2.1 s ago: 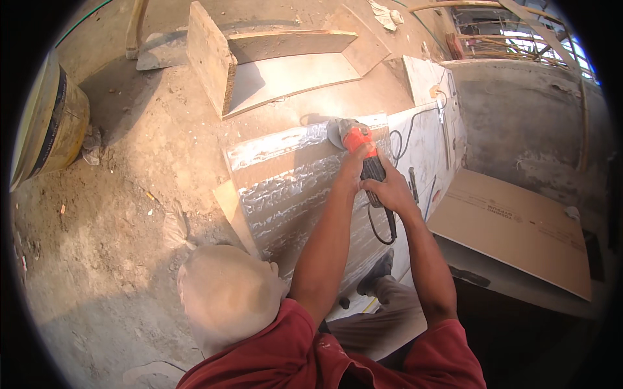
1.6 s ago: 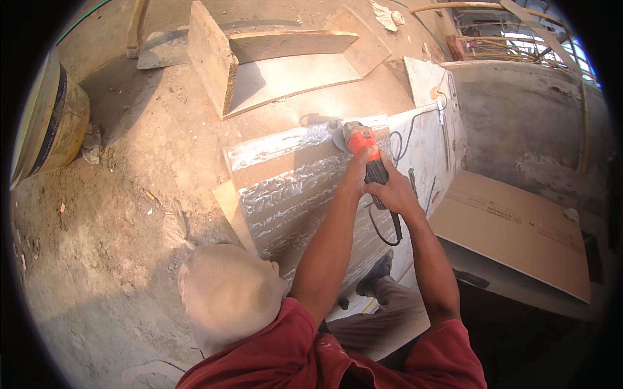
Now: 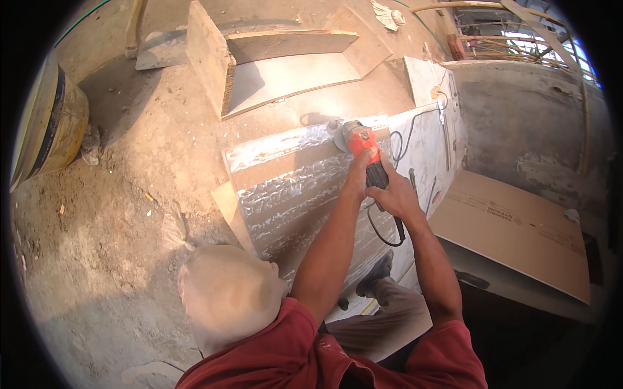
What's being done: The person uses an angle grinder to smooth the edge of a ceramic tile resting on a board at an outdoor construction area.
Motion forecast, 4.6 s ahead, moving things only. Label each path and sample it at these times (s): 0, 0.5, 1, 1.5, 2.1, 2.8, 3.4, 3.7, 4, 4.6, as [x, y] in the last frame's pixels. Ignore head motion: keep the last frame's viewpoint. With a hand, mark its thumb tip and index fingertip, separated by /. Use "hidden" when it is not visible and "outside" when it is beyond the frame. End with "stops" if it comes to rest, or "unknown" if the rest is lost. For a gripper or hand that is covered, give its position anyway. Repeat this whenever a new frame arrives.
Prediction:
right hand: [371, 193]/[385, 154] [378, 194]/[391, 159] [383, 183]/[380, 157] stops

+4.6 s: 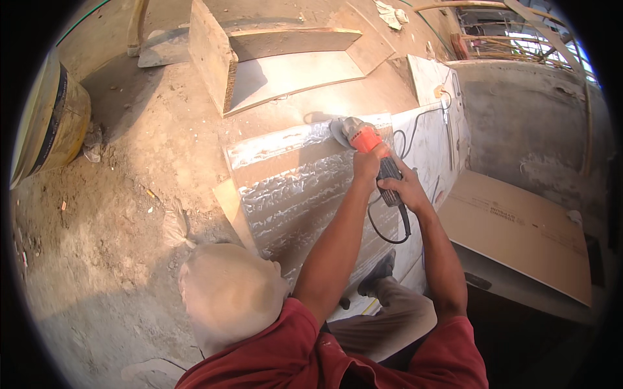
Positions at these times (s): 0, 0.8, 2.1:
red and black angle grinder: [370, 144] [366, 145] [390, 165]
left hand: [385, 144]/[383, 147] [378, 149]/[374, 152] [400, 170]/[400, 167]
right hand: [383, 183]/[389, 151] [383, 185]/[383, 156] [385, 207]/[401, 176]

